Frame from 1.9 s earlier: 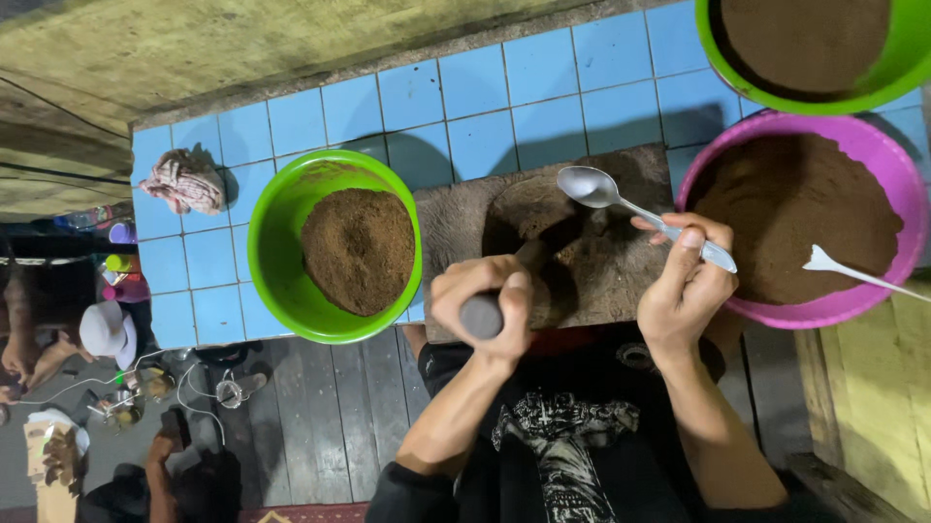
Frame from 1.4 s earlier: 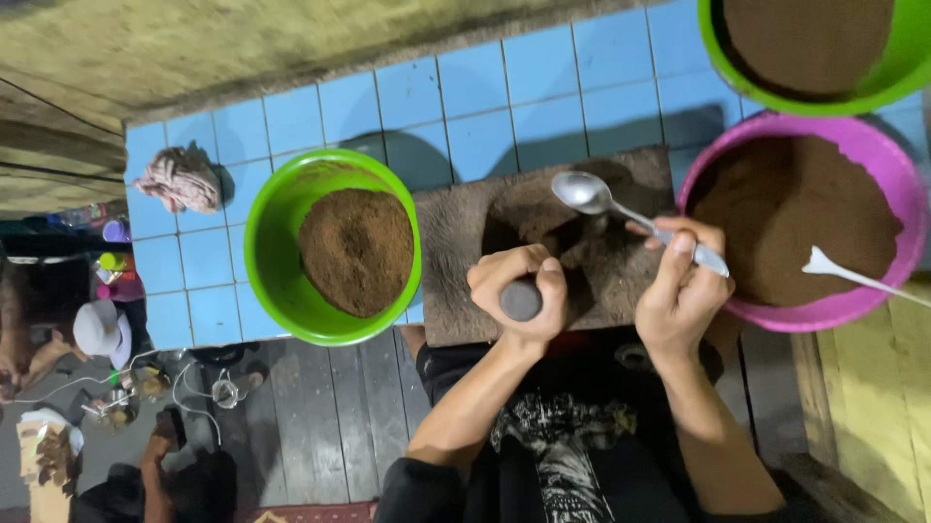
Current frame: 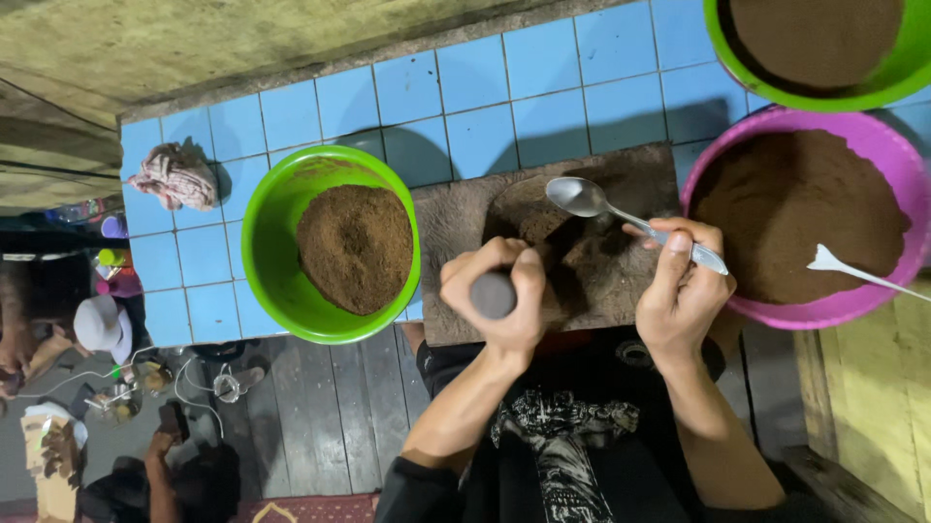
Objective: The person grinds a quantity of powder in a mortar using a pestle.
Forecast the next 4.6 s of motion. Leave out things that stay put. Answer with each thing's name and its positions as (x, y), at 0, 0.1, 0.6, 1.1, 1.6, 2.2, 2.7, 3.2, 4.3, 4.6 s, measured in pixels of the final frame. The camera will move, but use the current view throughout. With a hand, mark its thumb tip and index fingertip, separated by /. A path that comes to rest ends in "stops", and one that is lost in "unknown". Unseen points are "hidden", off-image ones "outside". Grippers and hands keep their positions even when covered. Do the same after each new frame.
dark long pestle: (527, 261) (518, 278) (525, 269) (531, 272) (532, 272) (543, 279) (511, 279) (513, 275) (534, 270) (529, 292)
left hand: (532, 253)/(525, 293) (527, 268)/(523, 313) (525, 264)/(523, 297) (525, 257)/(529, 298) (525, 265)/(530, 296) (557, 289)/(544, 324) (516, 293)/(520, 326) (516, 278)/(515, 316) (535, 268)/(523, 307) (548, 300)/(543, 337)

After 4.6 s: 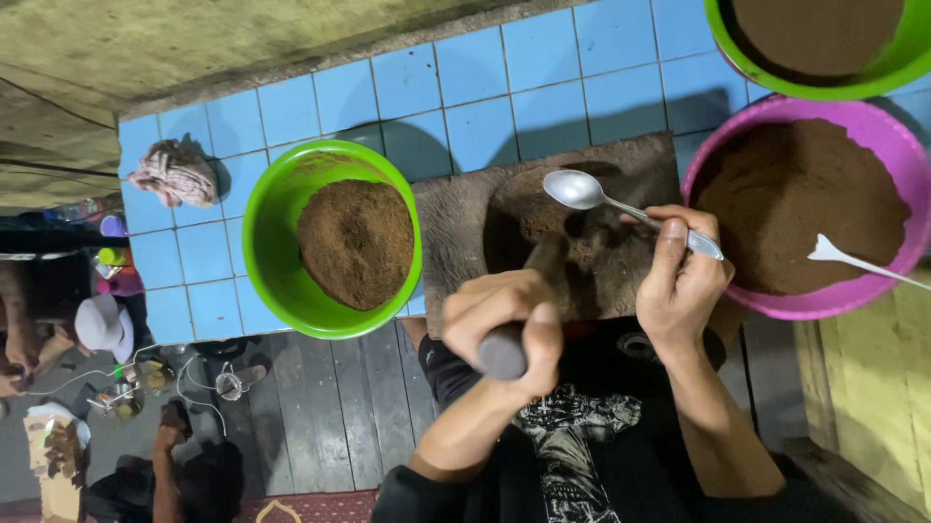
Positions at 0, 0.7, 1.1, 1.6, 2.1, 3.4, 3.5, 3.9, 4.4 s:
dark long pestle: (531, 286) (542, 279) (524, 285) (537, 271) (537, 275) (518, 263) (519, 267) (507, 284) (511, 288)
left hand: (550, 294)/(545, 331) (553, 285)/(548, 315) (541, 295)/(535, 325) (555, 273)/(542, 310) (552, 266)/(545, 306) (521, 260)/(510, 300) (519, 260)/(509, 298) (519, 285)/(509, 323) (522, 292)/(518, 334)
right hand: (678, 220)/(647, 217) (673, 222)/(644, 219) (668, 220)/(642, 216) (673, 221)/(643, 216) (664, 218)/(637, 215) stops

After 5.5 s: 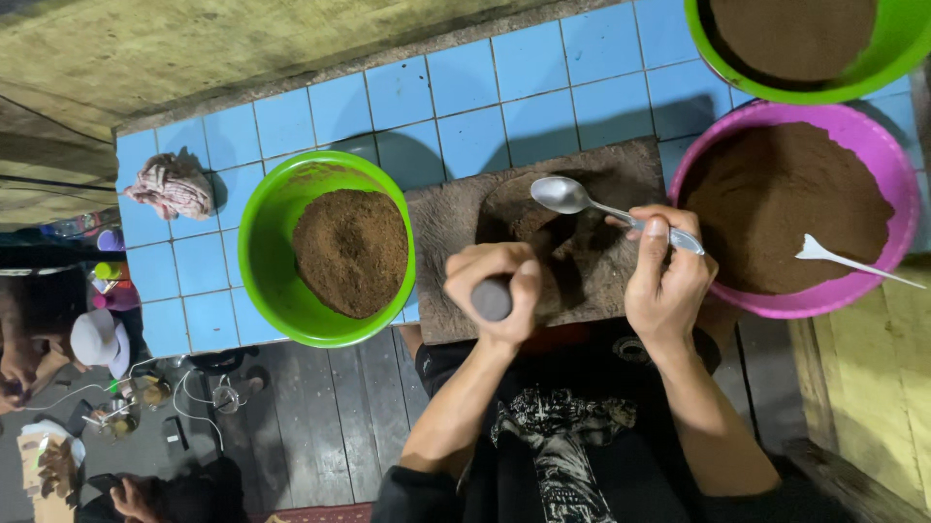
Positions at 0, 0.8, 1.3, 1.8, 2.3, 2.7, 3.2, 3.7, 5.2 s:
dark long pestle: (525, 263) (489, 275) (512, 260) (521, 258) (547, 258) (518, 285) (524, 281) (528, 263) (506, 254)
left hand: (536, 266)/(527, 301) (485, 278)/(483, 315) (509, 253)/(500, 292) (524, 241)/(513, 281) (575, 247)/(566, 288) (538, 303)/(523, 345) (541, 285)/(531, 327) (541, 273)/(526, 309) (531, 245)/(513, 292)
right hand: (661, 221)/(633, 217) (655, 220)/(625, 218) (655, 222)/(627, 220) (655, 222)/(627, 223) (685, 221)/(654, 217) (676, 219)/(648, 217) (668, 221)/(641, 219) stops

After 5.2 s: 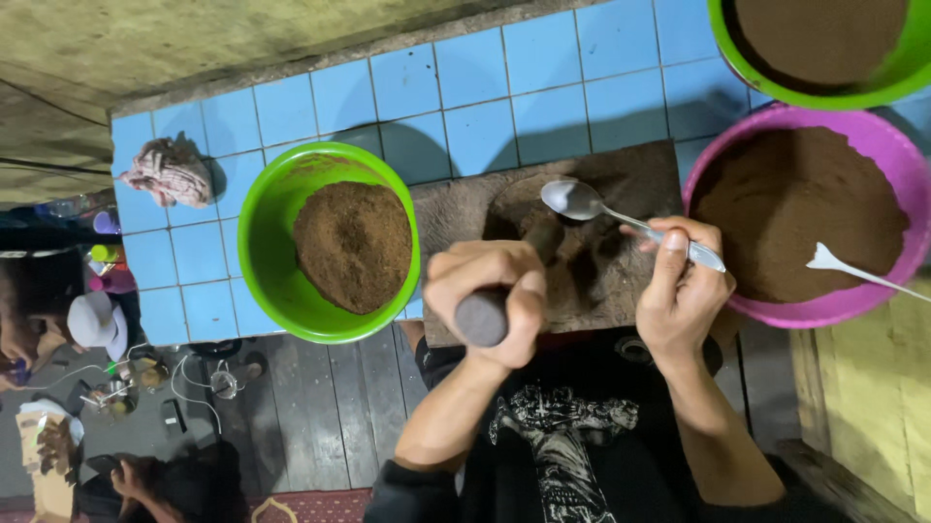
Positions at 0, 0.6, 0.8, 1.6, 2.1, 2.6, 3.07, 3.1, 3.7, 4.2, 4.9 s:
dark long pestle: (518, 267) (525, 271) (540, 265) (527, 264) (536, 283) (532, 284) (523, 296) (521, 298) (529, 278) (535, 269) (517, 281)
left hand: (545, 259)/(524, 306) (548, 270)/(536, 312) (550, 255)/(543, 294) (527, 250)/(519, 292) (552, 275)/(542, 324) (540, 285)/(543, 329) (541, 318)/(524, 357) (542, 318)/(526, 357) (535, 281)/(525, 327) (559, 272)/(537, 309) (539, 284)/(530, 321)

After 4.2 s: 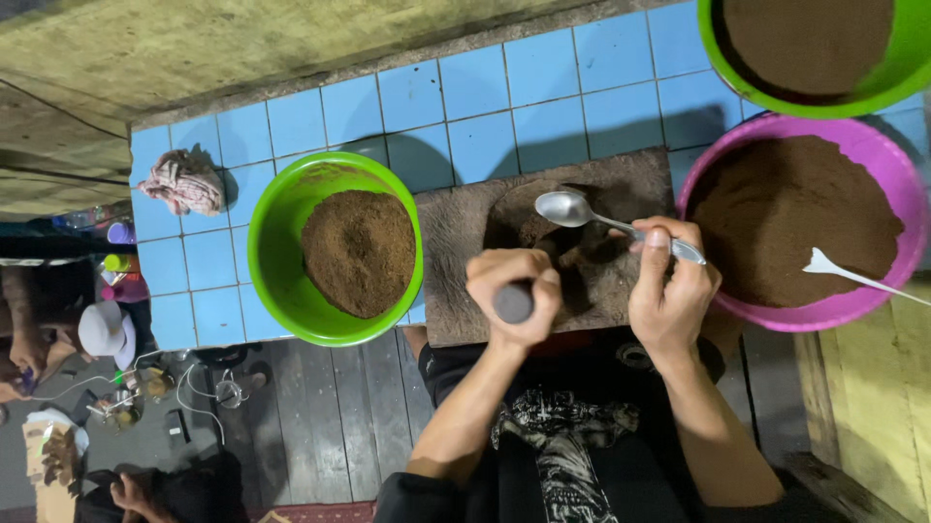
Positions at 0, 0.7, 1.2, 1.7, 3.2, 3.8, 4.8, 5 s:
dark long pestle: (534, 266) (516, 276) (526, 265) (539, 273) (427, 282) (425, 280) stops
metal spoon: (620, 227) (626, 226) (622, 227) (618, 220) (563, 269) (574, 287) (583, 287) (579, 279)
left hand: (556, 268)/(536, 305) (537, 278)/(529, 314) (533, 256)/(522, 296) (560, 280)/(549, 319) (326, 272)/(336, 301) (320, 272)/(345, 300) (336, 263)/(334, 286) (335, 264)/(332, 286)
right hand: (663, 230)/(637, 230) (663, 228)/(637, 225) (661, 230)/(636, 228) (653, 227)/(630, 227) (580, 275)/(586, 289) (567, 293)/(572, 297) (602, 326)/(584, 306) (595, 309)/(577, 290)

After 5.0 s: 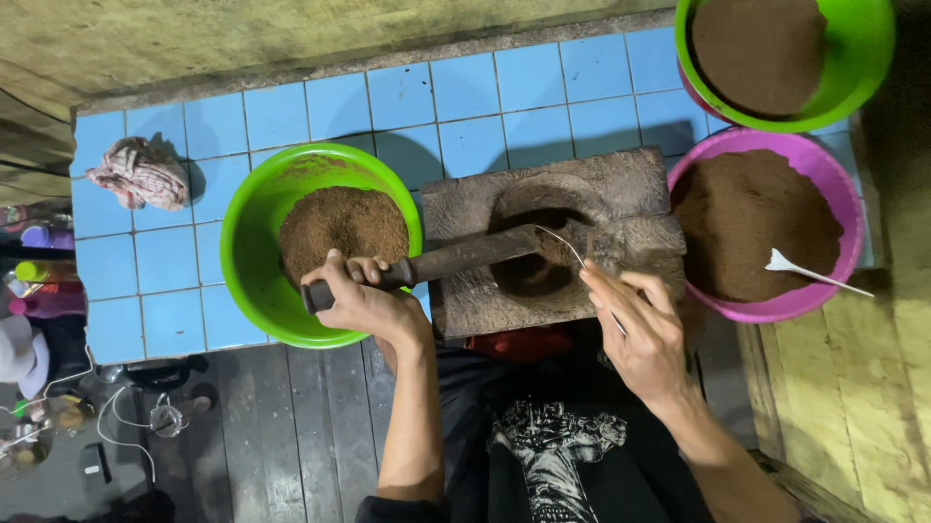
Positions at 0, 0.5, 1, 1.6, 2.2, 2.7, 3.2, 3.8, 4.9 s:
dark long pestle: (426, 266) (425, 267) (427, 266) (429, 266) (427, 267) (426, 266) (427, 263) (426, 260) (443, 278)
metal spoon: (585, 267) (596, 274) (593, 259) (579, 273) (585, 269) (609, 253) (576, 263) (581, 257) (612, 288)
left hand: (336, 253)/(332, 276) (336, 255)/(329, 275) (337, 254)/(334, 276) (340, 255)/(337, 279) (338, 255)/(336, 279) (340, 256)/(336, 277) (337, 252)/(334, 272) (331, 248)/(328, 269) (328, 272)/(363, 305)
right hand: (599, 298)/(585, 277) (607, 302)/(594, 284) (603, 291)/(593, 273) (595, 289)/(582, 278) (595, 271)/(585, 265) (622, 255)/(606, 256) (588, 268)/(579, 262) (596, 276)/(586, 266) (621, 311)/(616, 299)

